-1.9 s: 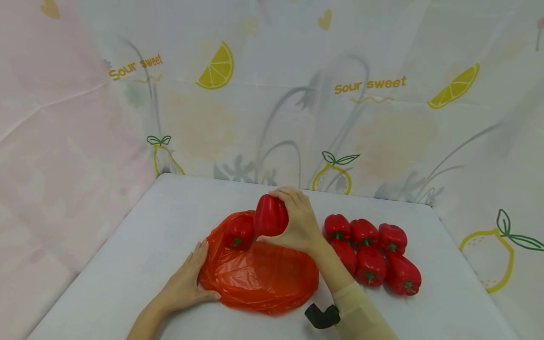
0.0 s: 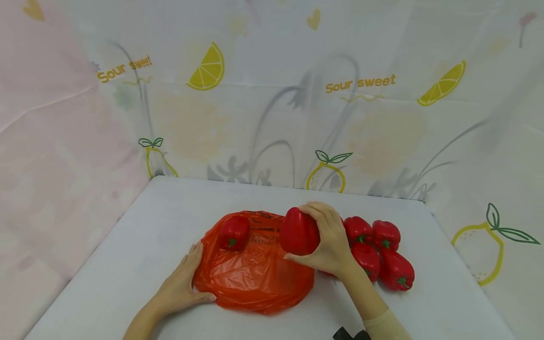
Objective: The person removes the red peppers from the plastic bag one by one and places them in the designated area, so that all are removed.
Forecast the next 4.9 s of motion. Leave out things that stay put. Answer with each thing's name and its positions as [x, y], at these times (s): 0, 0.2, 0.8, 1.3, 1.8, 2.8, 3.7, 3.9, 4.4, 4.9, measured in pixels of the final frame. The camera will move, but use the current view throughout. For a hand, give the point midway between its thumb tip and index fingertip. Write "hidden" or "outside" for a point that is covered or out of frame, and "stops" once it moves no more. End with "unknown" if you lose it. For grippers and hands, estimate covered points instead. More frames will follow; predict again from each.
red bell pepper: [299, 232] [306, 236] [324, 244] [336, 252] [344, 261] [360, 279] [359, 293] [357, 297] stops
right hand: [289, 232] [295, 235] [312, 243] [323, 253] [336, 259] [349, 278] [344, 292] [343, 296] [340, 297] [341, 290]

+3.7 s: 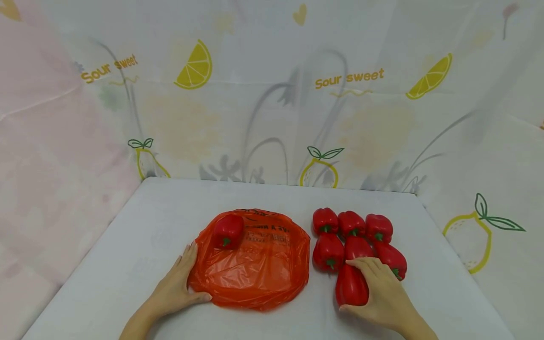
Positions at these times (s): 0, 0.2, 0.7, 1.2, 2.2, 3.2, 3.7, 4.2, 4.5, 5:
red bell pepper: [352, 287] [350, 291] [347, 292] [347, 291] [342, 294] stops
right hand: [339, 286] [337, 291] [335, 291] [336, 284] [336, 269] [298, 257] [278, 251] [262, 240] [255, 234] [238, 227]

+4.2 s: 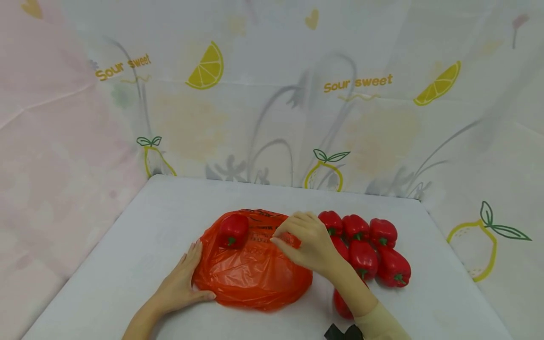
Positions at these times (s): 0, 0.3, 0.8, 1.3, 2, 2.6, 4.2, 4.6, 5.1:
red bell pepper: [233, 230] [233, 230] [233, 230] [233, 230] [233, 230] [233, 231] [234, 223] [235, 214] [234, 212]
right hand: [269, 240] [261, 234] [245, 226] [234, 221] [228, 220] [223, 222] [226, 220] [227, 211] [226, 210]

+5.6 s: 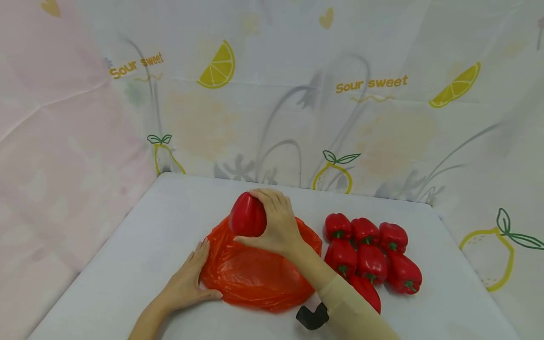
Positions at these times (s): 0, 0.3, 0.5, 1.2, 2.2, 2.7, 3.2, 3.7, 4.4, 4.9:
red bell pepper: [247, 215] [254, 218] [261, 222] [282, 231] [318, 242] [340, 243] [356, 250] [373, 257] [395, 272] [408, 290]
right hand: [239, 215] [245, 219] [252, 222] [273, 231] [310, 240] [333, 242] [351, 248] [368, 255] [389, 269] [397, 289]

